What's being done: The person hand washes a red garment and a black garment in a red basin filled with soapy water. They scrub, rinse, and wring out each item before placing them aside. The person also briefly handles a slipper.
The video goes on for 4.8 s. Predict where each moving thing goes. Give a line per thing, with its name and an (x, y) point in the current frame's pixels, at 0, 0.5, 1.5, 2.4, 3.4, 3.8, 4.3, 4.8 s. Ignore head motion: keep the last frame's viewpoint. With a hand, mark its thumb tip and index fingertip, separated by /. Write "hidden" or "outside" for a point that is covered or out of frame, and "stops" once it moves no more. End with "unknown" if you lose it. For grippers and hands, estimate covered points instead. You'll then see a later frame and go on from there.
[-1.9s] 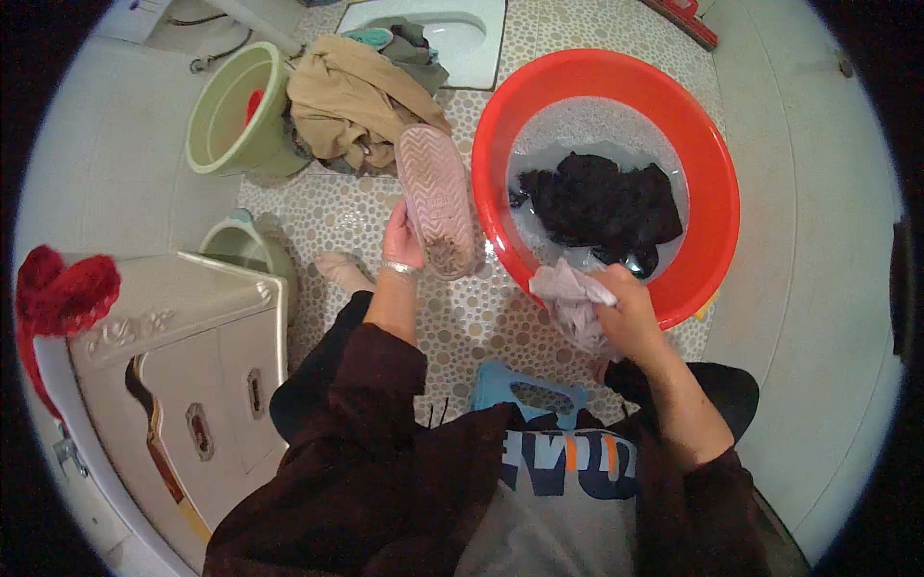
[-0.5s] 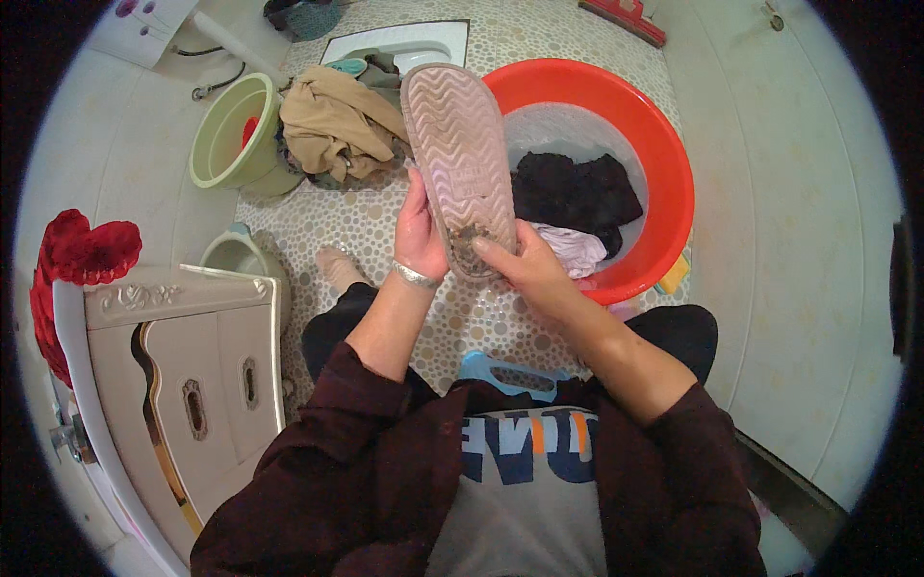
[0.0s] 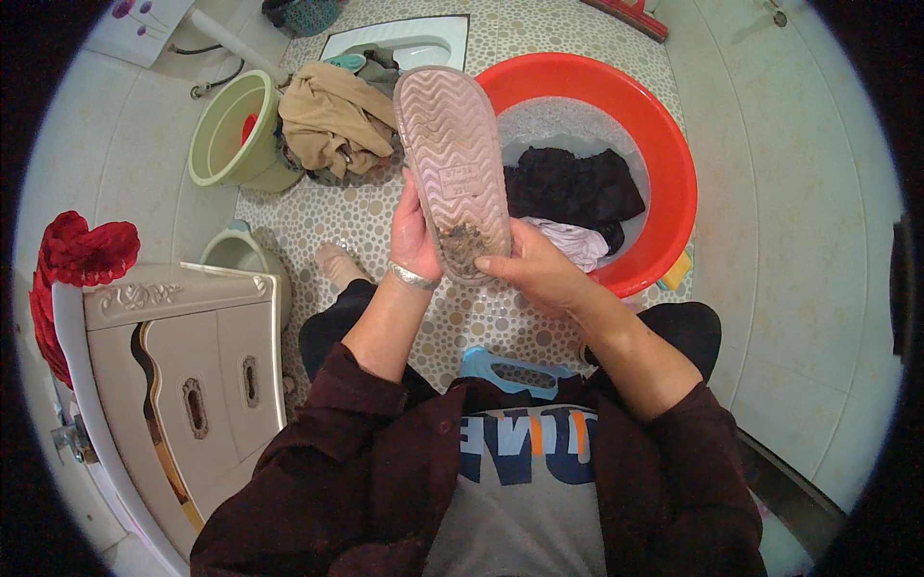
pink slipper: (453, 173) (459, 176) (462, 150) (494, 162) (506, 147) (509, 155) (510, 139) (556, 71)
black garment: (575, 189) (575, 189) (575, 174) (608, 134) stops
left hand: (412, 171)/(453, 153) (412, 184)/(444, 154) (461, 108)/(478, 94) (499, 135)/(505, 125) (513, 132)/(521, 125) (521, 134)/(527, 127) (505, 154)/(505, 135) (492, 72)/(526, 84)
right hand: (479, 263)/(465, 220) (493, 247)/(458, 224) (553, 180)/(556, 163) (609, 139)/(612, 142) (490, 136)/(507, 120) (576, 131)/(585, 129) (490, 116)/(483, 111) (508, 118)/(511, 94)

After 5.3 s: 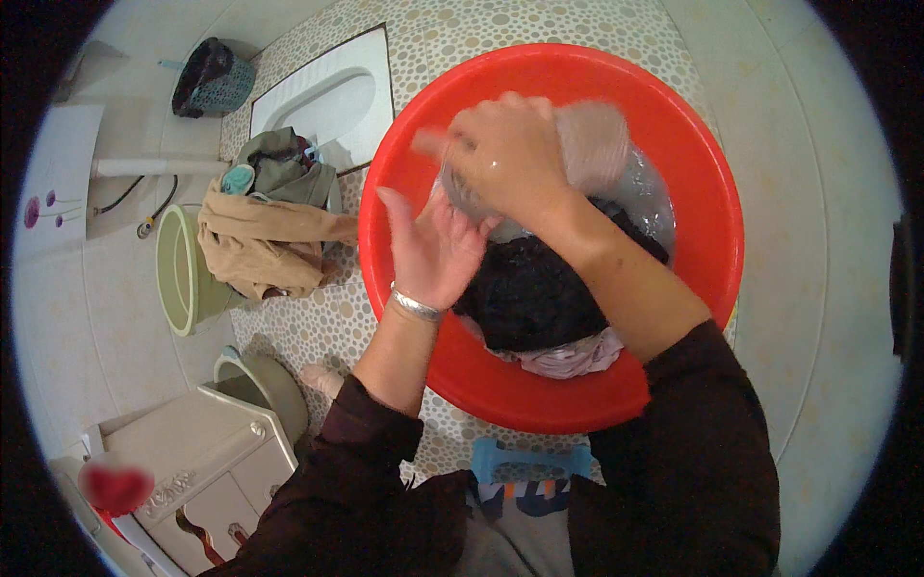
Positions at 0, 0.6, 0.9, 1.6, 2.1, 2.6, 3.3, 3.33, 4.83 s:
pink slipper: (556, 151) (488, 235) (484, 239) (471, 256) (455, 283) (460, 268) (477, 277) stops
left hand: (414, 182)/(475, 150) (440, 190)/(441, 171) (459, 194)/(455, 172) (458, 214)/(448, 178) (454, 240)/(456, 210) (449, 221)/(457, 204) (475, 230)/(480, 210) (472, 231)/(478, 213) (480, 246)/(470, 205)
right hand: (441, 151)/(466, 142) (453, 172)/(479, 130) (484, 123)/(474, 152) (522, 107)/(457, 144) (583, 124)/(571, 131) (438, 205)/(451, 178) (570, 161)/(578, 162) (548, 163)/(549, 166) (466, 177)/(465, 189)

